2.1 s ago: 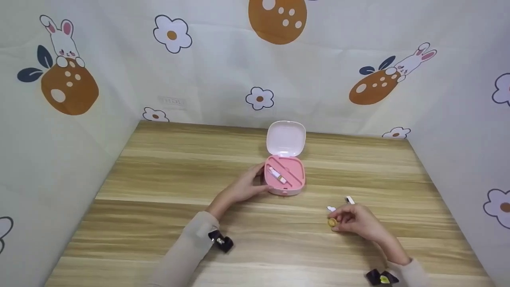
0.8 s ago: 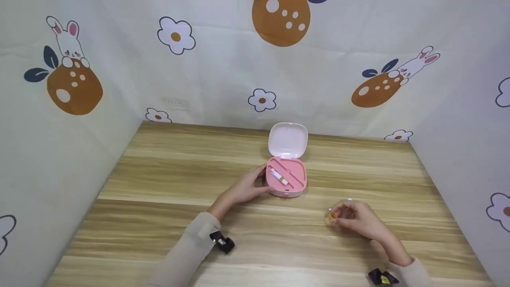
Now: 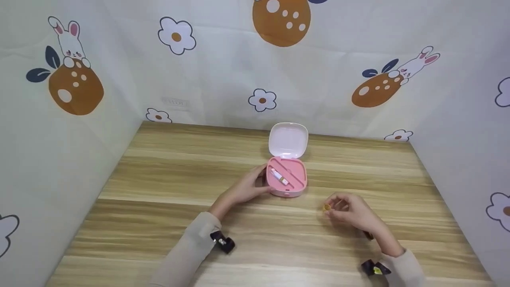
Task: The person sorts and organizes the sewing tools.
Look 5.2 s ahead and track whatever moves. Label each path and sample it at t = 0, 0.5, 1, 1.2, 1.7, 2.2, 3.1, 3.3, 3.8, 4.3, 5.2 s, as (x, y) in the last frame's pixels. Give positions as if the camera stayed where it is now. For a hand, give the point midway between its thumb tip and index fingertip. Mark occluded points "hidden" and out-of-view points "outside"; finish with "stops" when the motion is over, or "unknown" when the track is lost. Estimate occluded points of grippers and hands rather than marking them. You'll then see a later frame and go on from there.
small gold thimble ring: (327, 207) (316, 198) (308, 188) (305, 185) (296, 180) (288, 177) (279, 176) (278, 177) (277, 179) stops
right hand: (323, 212) (313, 202) (304, 193) (300, 190) (292, 184) (284, 181) (276, 179) stops

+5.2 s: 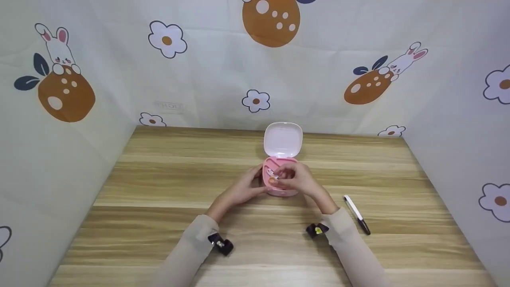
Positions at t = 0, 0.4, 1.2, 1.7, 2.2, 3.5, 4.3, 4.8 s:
right hand: (273, 181) (275, 180) (292, 181) (304, 181) (318, 183) (347, 198) (351, 207) (348, 212)

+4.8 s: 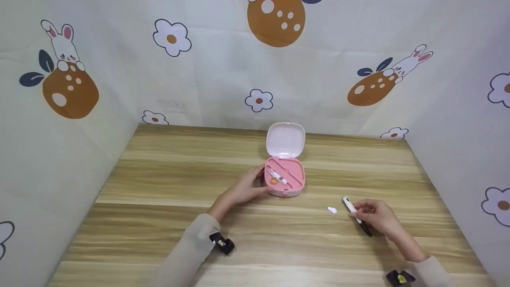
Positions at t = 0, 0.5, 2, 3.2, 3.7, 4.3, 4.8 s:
white and black thread snips: (356, 215) (356, 215) (346, 198) (329, 182) (320, 178) (309, 172) (299, 171)
right hand: (349, 213) (349, 214) (339, 197) (322, 182) (314, 178) (305, 175) (297, 175)

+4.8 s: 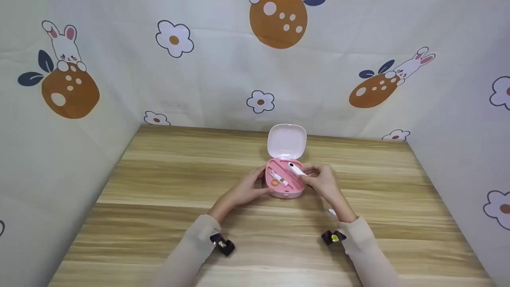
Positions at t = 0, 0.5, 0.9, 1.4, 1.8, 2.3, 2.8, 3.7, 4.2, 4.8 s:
white and black thread snips: (300, 173) (294, 172) (291, 171) (286, 171) stops
right hand: (298, 177) (291, 176) (287, 175) (282, 174) (281, 175) (281, 175) (284, 175) (284, 177) (284, 177) (288, 174)

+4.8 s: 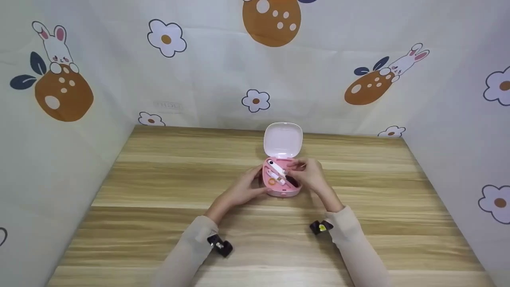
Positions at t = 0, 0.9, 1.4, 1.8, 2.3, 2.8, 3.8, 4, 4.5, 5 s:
right hand: (285, 172) (297, 177) (307, 185) (316, 194) (325, 206) (328, 214) (327, 211) stops

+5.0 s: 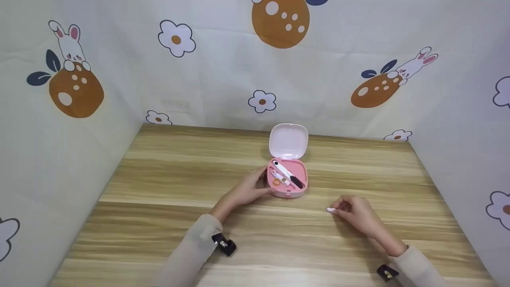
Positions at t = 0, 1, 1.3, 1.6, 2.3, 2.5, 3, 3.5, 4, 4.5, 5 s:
small white needle threader: (331, 210) (323, 192) (318, 186) (314, 180) (307, 174) (305, 174) (302, 172) stops
left hand: (271, 179) (270, 178) (270, 178) (270, 178) (270, 179) (270, 179) (270, 179) (270, 178) (270, 178) (268, 176) (265, 155)
right hand: (330, 212) (323, 195) (318, 189) (315, 184) (307, 177) (306, 176) (302, 174) (301, 175) (300, 174) (300, 174) (305, 166)

